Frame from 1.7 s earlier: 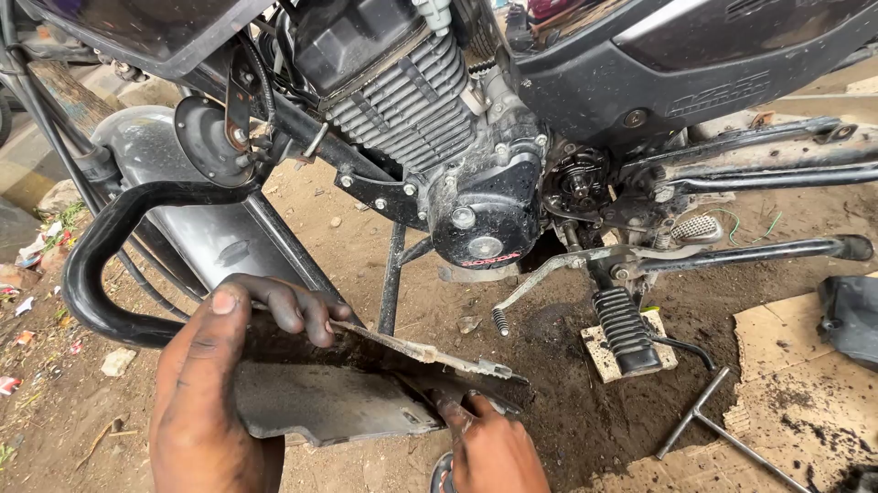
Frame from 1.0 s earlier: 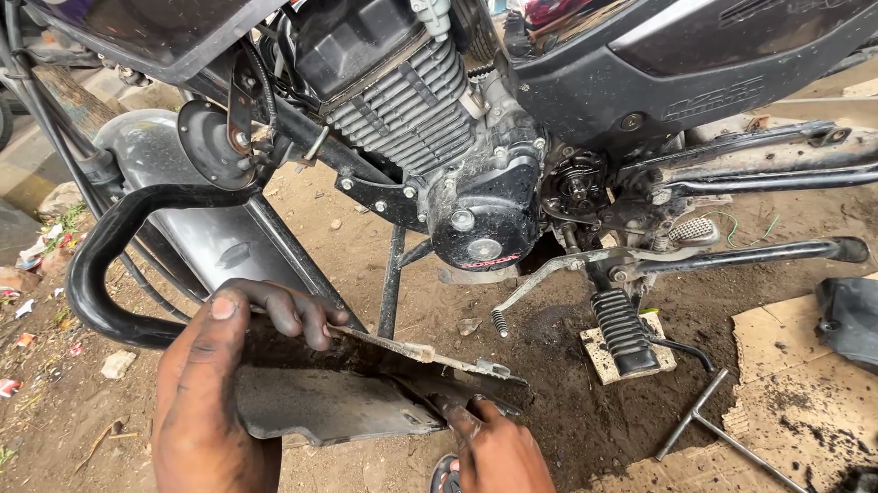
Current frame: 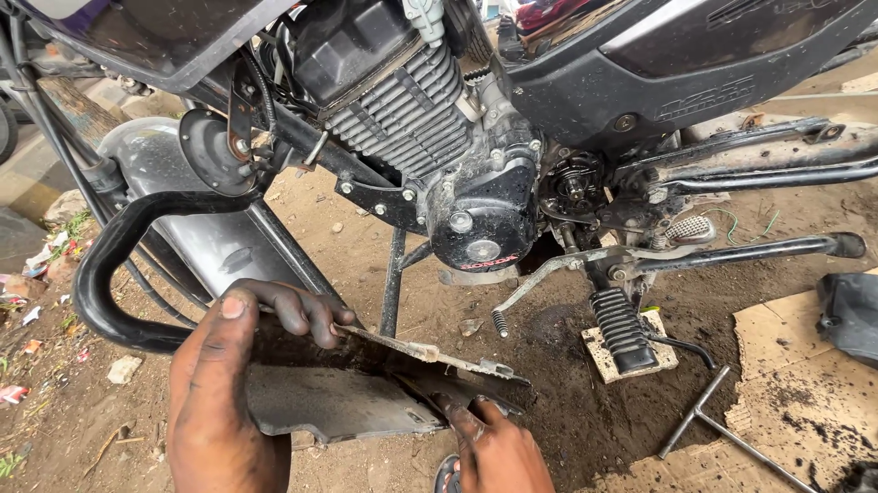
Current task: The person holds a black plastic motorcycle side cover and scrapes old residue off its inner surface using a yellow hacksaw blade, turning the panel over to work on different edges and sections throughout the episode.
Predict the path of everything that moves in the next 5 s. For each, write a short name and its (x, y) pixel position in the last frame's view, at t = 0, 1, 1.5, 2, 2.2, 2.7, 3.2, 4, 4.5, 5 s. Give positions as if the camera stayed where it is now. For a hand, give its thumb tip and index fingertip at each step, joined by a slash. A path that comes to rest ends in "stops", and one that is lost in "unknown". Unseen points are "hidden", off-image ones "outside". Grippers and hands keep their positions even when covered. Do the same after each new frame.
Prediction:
black plastic motorcycle side cover: (373, 383) (380, 379) (384, 380) (379, 381) (378, 381) (380, 377) (380, 384) (376, 383) (371, 407) (385, 382)
yellow hacksaw blade: (420, 394) (423, 392) (424, 390) (419, 391) (417, 392) (415, 390) (414, 382) (416, 387) (472, 394) (433, 392)
left hand: (229, 297)/(296, 323) (237, 295)/(301, 320) (245, 293)/(313, 316) (239, 297)/(304, 318) (232, 296)/(296, 317) (236, 294)/(292, 314) (233, 300)/(297, 321) (236, 299)/(296, 321) (241, 323)/(301, 350) (252, 294)/(313, 316)
right hand: (466, 439)/(445, 406) (468, 441)/(446, 407) (470, 442)/(449, 407) (466, 445)/(443, 410) (470, 444)/(448, 418) (480, 449)/(441, 407) (464, 432)/(432, 391) (477, 440)/(437, 393) (523, 428)/(500, 398) (493, 439)/(455, 398)

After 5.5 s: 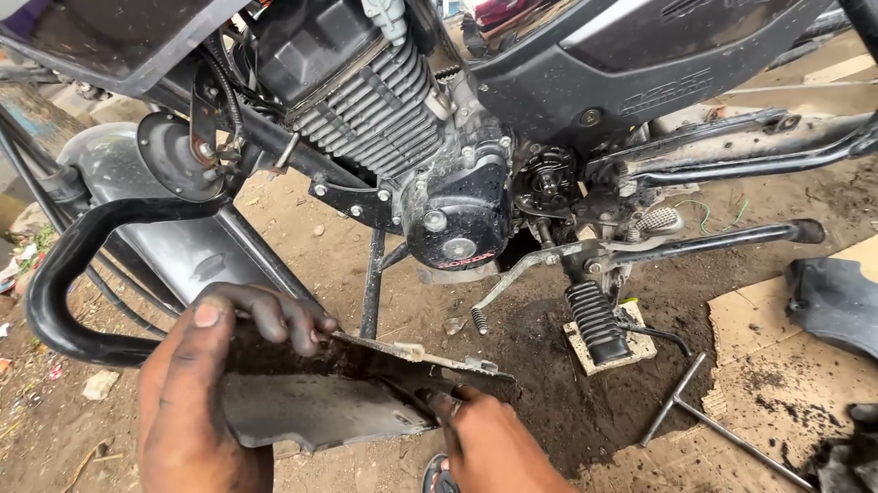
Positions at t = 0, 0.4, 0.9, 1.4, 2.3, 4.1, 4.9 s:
black plastic motorcycle side cover: (353, 392) (344, 404) (336, 400) (332, 433) (321, 449) (331, 431) (341, 391)
yellow hacksaw blade: (410, 398) (425, 403) (401, 408) (391, 419) (371, 440) hidden hidden
left hand: (203, 304)/(276, 329) (204, 309)/(273, 338) (181, 322)/(262, 342) (173, 391)/(292, 373) (179, 403)/(306, 386) (147, 399)/(325, 369) (165, 364)/(337, 341)
right hand: (462, 431)/(427, 401) (465, 430)/(438, 398) (452, 449)/(417, 419) unknown

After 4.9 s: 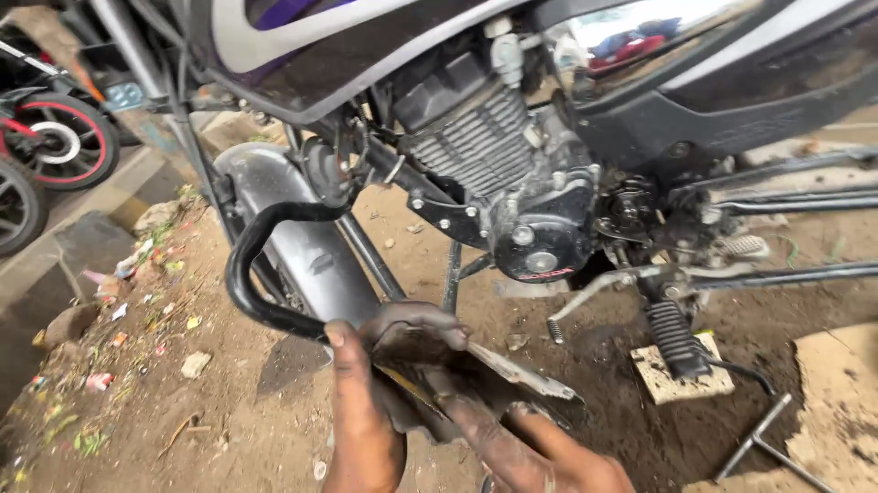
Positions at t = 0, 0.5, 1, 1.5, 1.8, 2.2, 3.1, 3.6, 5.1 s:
black plastic motorcycle side cover: (453, 386) (478, 399) (480, 400) (471, 401) (459, 389) (462, 393) (456, 389) (458, 403) (473, 404)
yellow hacksaw blade: hidden (422, 392) (425, 393) (403, 416) (418, 369) (427, 398) (453, 380) (456, 405) (456, 413)
left hand: (326, 342)/(445, 345) (359, 336)/(445, 337) (354, 334)/(449, 336) (342, 333)/(436, 332) (335, 332)/(427, 329) (344, 334)/(435, 335) (354, 327)/(441, 331) stops

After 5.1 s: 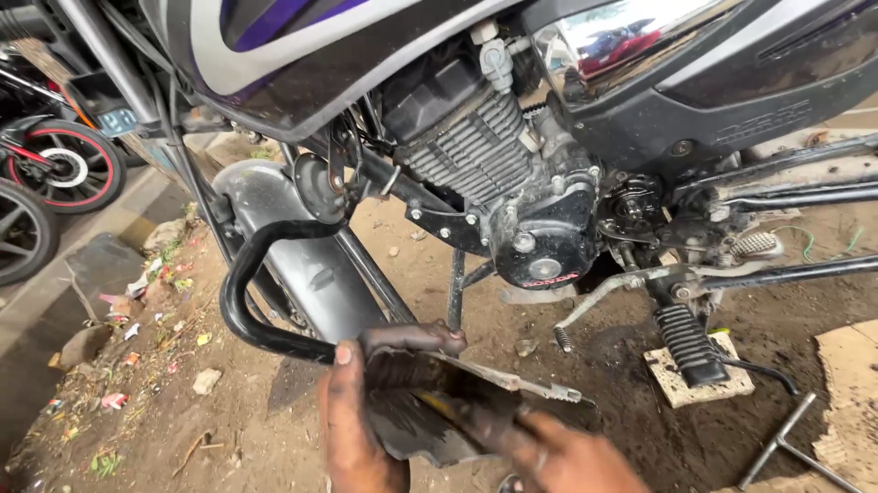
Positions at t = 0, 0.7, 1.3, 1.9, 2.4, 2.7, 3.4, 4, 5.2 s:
black plastic motorcycle side cover: (460, 408) (455, 391) (435, 384) (471, 394) (471, 373) (470, 410) (440, 381) (446, 363) (445, 389)
yellow hacksaw blade: (453, 414) (475, 395) (467, 371) (492, 330) (498, 294) (523, 407) (515, 388) (492, 392) (480, 401)
left hand: (334, 342)/(426, 339) (339, 323)/(426, 309) (347, 305)/(426, 275) (370, 277)/(445, 249) (371, 275)/(430, 258) (371, 317)/(454, 300) (327, 311)/(405, 297) (312, 315)/(389, 310) (300, 328)/(371, 335)
right hand: (527, 453)/(483, 412) (510, 438)/(489, 398) (508, 401)/(500, 374) (525, 357)/(514, 333) (537, 327)/(523, 300) (561, 445)/(555, 411) (559, 446)/(540, 389) (557, 447)/(529, 402) (536, 452)/(512, 407)

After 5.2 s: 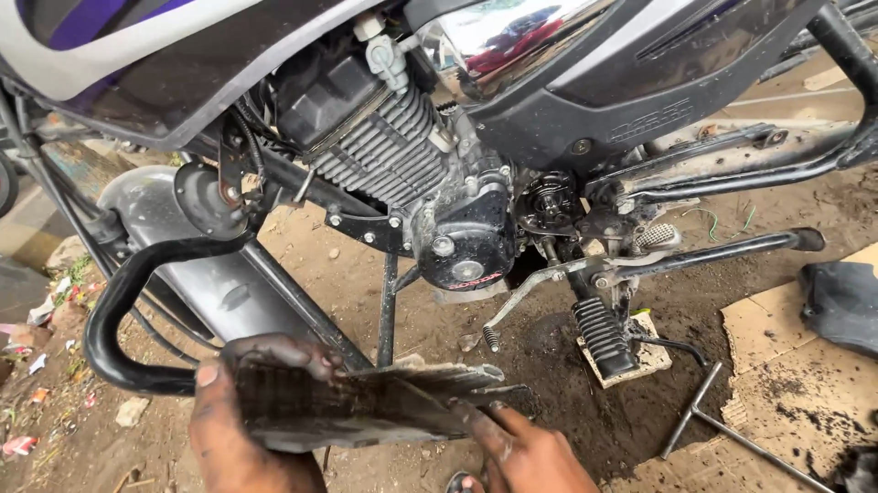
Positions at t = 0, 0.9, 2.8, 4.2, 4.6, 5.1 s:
black plastic motorcycle side cover: (373, 407) (375, 426) (342, 452) (373, 449) (350, 463) (357, 427)
yellow hacksaw blade: (432, 401) (400, 430) (414, 475) (415, 449) (423, 450) (431, 451)
left hand: (198, 363)/(289, 357) (214, 370)/(296, 378) (180, 460)/(283, 474) (206, 437)/(311, 448) (177, 462)/(290, 469) (159, 404)/(249, 395)
right hand: (491, 447)/(464, 404) (467, 458)/(431, 425) outside/(495, 478) (460, 479)/(433, 438) (483, 487)/(469, 461) (494, 492)/(470, 466)

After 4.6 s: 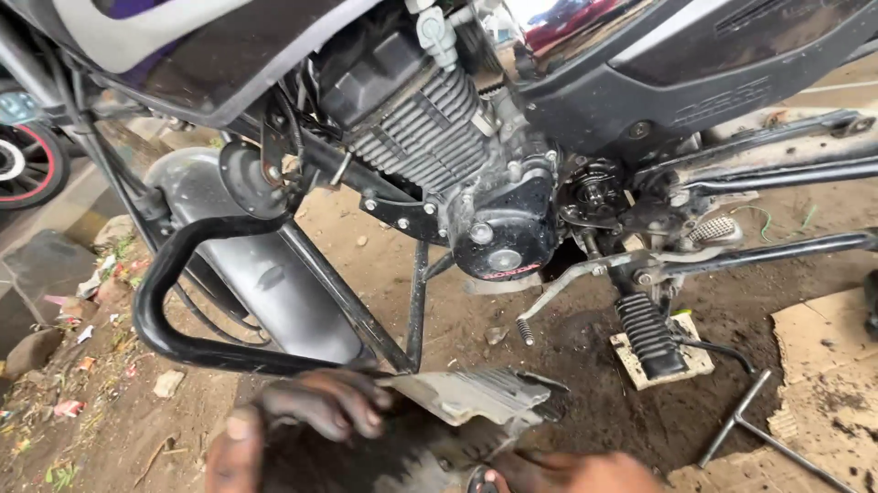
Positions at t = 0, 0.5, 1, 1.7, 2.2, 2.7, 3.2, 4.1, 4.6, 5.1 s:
black plastic motorcycle side cover: (398, 431) (397, 401) (388, 423) (385, 422) (366, 432) (375, 427) (382, 442) (383, 451) (385, 445) (393, 435)
yellow hacksaw blade: (452, 435) (457, 438) (491, 462) (474, 454) (451, 447) (456, 428) (455, 442) (482, 439) (469, 448) (460, 424)
left hand: (239, 410)/(339, 431) (217, 359)/(297, 360) (244, 365)/(309, 366) (268, 351)/(311, 349) (265, 374)/(315, 351) (279, 369)/(328, 359) (277, 384)/(320, 356) (277, 395)/(319, 361) (286, 385)/(328, 352) (283, 380)/(324, 353)
right hand: (512, 477)/(497, 450) (518, 486)/(495, 457) (540, 484)/(528, 465) (513, 492)/(493, 461) (503, 488)/(482, 463) (521, 478)/(496, 450) (507, 492)/(492, 474) (520, 478)/(497, 455) (510, 478)/(487, 449) (495, 470)/(483, 460)

